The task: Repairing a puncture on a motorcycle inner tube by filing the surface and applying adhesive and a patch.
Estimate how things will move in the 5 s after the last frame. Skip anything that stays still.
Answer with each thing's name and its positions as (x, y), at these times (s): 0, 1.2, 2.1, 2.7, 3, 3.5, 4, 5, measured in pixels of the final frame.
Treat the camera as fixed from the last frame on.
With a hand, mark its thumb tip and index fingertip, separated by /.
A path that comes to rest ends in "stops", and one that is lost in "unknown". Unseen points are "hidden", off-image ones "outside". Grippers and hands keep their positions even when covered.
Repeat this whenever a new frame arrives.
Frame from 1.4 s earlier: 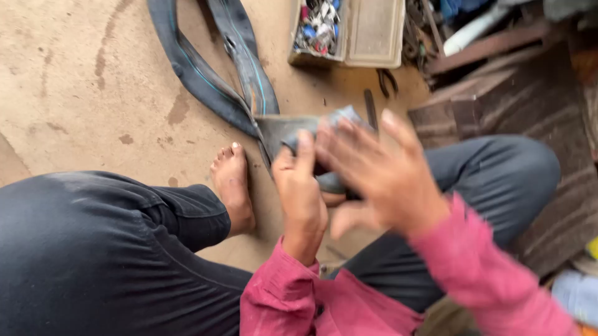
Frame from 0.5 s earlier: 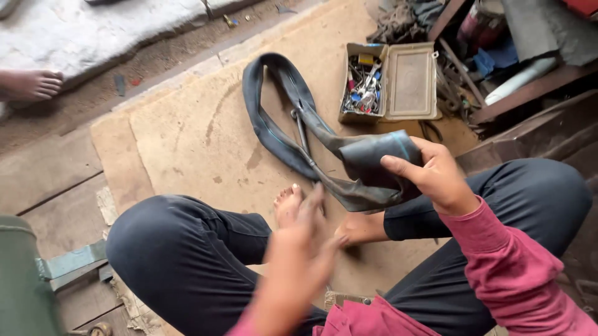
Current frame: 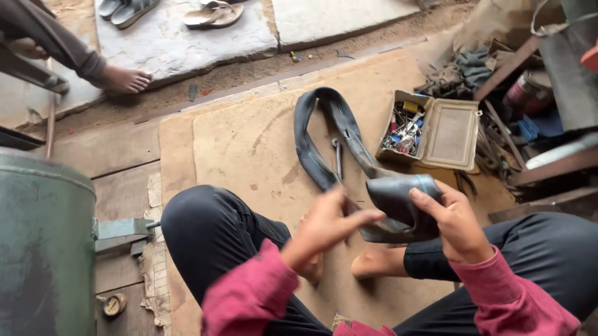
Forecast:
black inner tube with blue stripe: (374, 182) (370, 186) (369, 147) (373, 165) (369, 164) (369, 175) (359, 187) (358, 196)
left hand: (379, 217)/(355, 208) (397, 219)/(390, 201) (365, 202)/(362, 178) (389, 204)/(383, 190) (388, 207)/(392, 202) (384, 203)/(379, 177) (382, 206)/(381, 194) (388, 214)/(385, 207)
right hand: (414, 193)/(404, 185) (411, 198)/(396, 188) (425, 133)/(410, 125) (430, 160)/(412, 158) (394, 191)/(394, 163) (394, 204)/(392, 180) (382, 214)/(383, 186) (422, 186)/(418, 180)

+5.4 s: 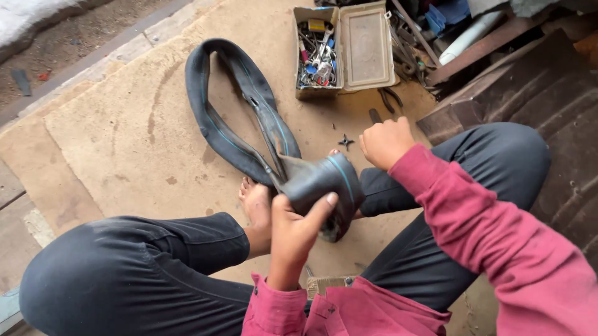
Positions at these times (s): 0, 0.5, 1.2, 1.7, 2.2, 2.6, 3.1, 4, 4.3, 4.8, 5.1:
black inner tube with blue stripe: (297, 173) (279, 177) (268, 164) (262, 165) (259, 162) (264, 165) (256, 164) (256, 169) (252, 164) (257, 166) (251, 168)
long metal rasp file: (376, 117) (376, 117) (369, 127) (308, 119) (272, 183) (285, 158) (261, 155) (265, 186) (279, 193) (299, 200) (207, 195)
left hand: (335, 198)/(333, 186) (293, 180)/(289, 176) (297, 166)/(297, 160) (296, 170)/(296, 161) (287, 168)/(286, 159) (290, 170)/(288, 160) (292, 175)/(286, 184) (285, 179)/(288, 168) (286, 176)/(292, 173) (290, 178)/(294, 172) (303, 181)/(305, 177)
right hand: (363, 140)/(374, 145) (405, 113)/(400, 92) (378, 148)/(381, 143) (366, 138)/(367, 111) (328, 229)/(329, 190) (344, 204)/(342, 163) (315, 188)/(310, 154) (334, 225)/(330, 185) (332, 244)/(330, 203) (365, 245)/(362, 205) (328, 204)/(322, 165)

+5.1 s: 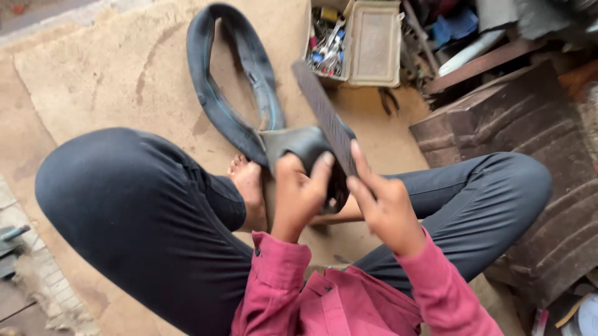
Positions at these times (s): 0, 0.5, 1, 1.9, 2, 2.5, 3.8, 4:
black inner tube with blue stripe: (280, 140) (267, 149) (263, 151) (274, 157) (274, 159) (273, 151) (272, 143) (280, 145)
long metal rasp file: (333, 131) (348, 185) (336, 180) (366, 233) (400, 212) (337, 197) (309, 138) (332, 164)
left hand: (332, 159)/(333, 155) (316, 154)/(320, 156) (304, 150)/(306, 144) (286, 147)/(296, 145) (290, 149)/(295, 147) (287, 147)/(297, 141) (277, 149)/(299, 149) (304, 153)/(322, 159)
right hand: (352, 184)/(355, 145) (363, 233)/(367, 201) (342, 242)/(356, 189) (379, 291)/(394, 246) (396, 284)/(412, 234) (358, 262)/(347, 258) (335, 204)/(329, 221) (355, 218)/(350, 236)

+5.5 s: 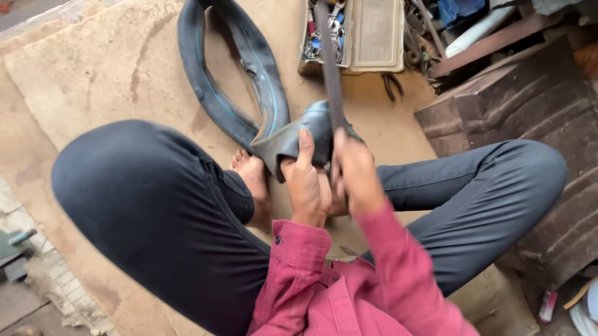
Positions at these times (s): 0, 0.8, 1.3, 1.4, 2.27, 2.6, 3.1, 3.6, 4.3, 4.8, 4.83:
black inner tube with blue stripe: (278, 140) (276, 136) (282, 138) (281, 136) (278, 133) (281, 134) (275, 135) (274, 134) (275, 128) (281, 134) (279, 133)
long metal rasp file: (334, 89) (347, 96) (330, 111) (338, 101) (335, 146) (334, 114) (331, 103) (332, 76) (331, 149) (325, 121) (324, 140)
left hand: (302, 129)/(308, 122) (297, 133)/(305, 125) (295, 135)/(319, 133) (296, 130)/(316, 123) (289, 130)/(302, 119) (290, 133)/(300, 121) (289, 132)/(300, 119) (293, 131)/(305, 122) (287, 126)/(293, 117) (295, 130)/(300, 123) (293, 129)/(299, 122)
right hand: (341, 133)/(336, 156) (351, 152)/(343, 176) (347, 148)/(338, 173) (349, 157)/(337, 183) (352, 198)/(347, 222) (349, 182)/(346, 209) (344, 165)/(340, 186) (344, 129)/(336, 155) (343, 198)/(328, 199) (339, 166)/(339, 178) (341, 179)/(341, 187)

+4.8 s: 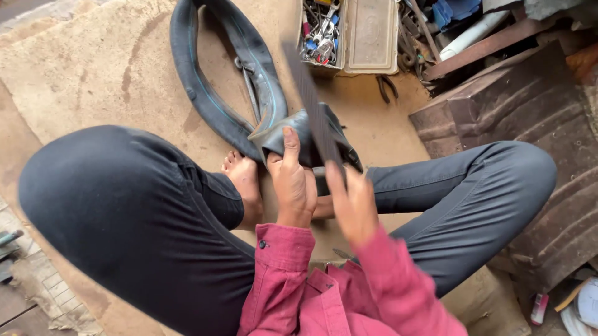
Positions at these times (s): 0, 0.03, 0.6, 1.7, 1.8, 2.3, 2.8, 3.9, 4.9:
long metal rasp file: (317, 119) (316, 139) (338, 118) (322, 77) (320, 64) (382, 168) (342, 174) (328, 109) (316, 64)
left hand: (285, 129)/(292, 121) (284, 128)/(290, 120) (284, 130)/(290, 124) (310, 129)/(313, 126) (307, 130)/(310, 127) (305, 134)/(304, 130) (310, 132)/(316, 127) (309, 135)/(314, 139) (302, 135)/(302, 124)
right hand: (331, 166)/(331, 178) (333, 180)/(334, 188) (346, 174)/(347, 176) (333, 134)/(329, 159) (330, 128)/(326, 152) (381, 228)/(376, 246) (357, 226)/(361, 232) (340, 155)/(332, 182) (334, 150)/(333, 98)

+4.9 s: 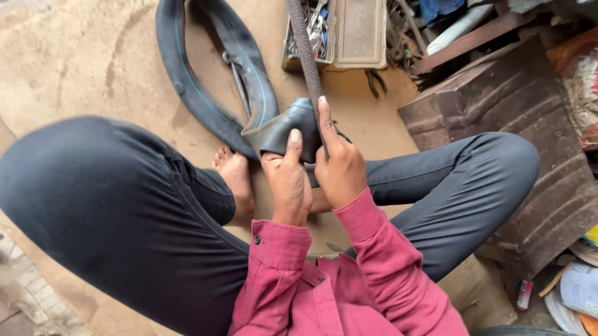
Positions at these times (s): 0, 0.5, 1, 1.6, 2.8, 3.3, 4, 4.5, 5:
black inner tube with blue stripe: (266, 131) (264, 131) (264, 134) (268, 130) (277, 134) (278, 137) (280, 135) (281, 137) (278, 141)
long metal rasp file: (308, 63) (307, 71) (320, 151) (326, 153) (353, 121) (374, 145) (367, 151) (370, 160) (358, 151)
left hand: (296, 133)/(295, 122) (303, 136)/(301, 128) (302, 134)/(301, 126) (311, 137)/(314, 132) (320, 141)/(320, 135) (337, 146)/(333, 134) (335, 144)/(333, 138) (337, 149)/(332, 135) (333, 147)/(329, 133)
right hand: (327, 148)/(326, 96) (322, 154)/(324, 107) (336, 216)/(342, 198) (341, 217)/(344, 203) (370, 155)/(354, 136) (383, 217)/(386, 193) (378, 234)/(386, 202) (383, 244)/(389, 210) (372, 228)/(377, 204)

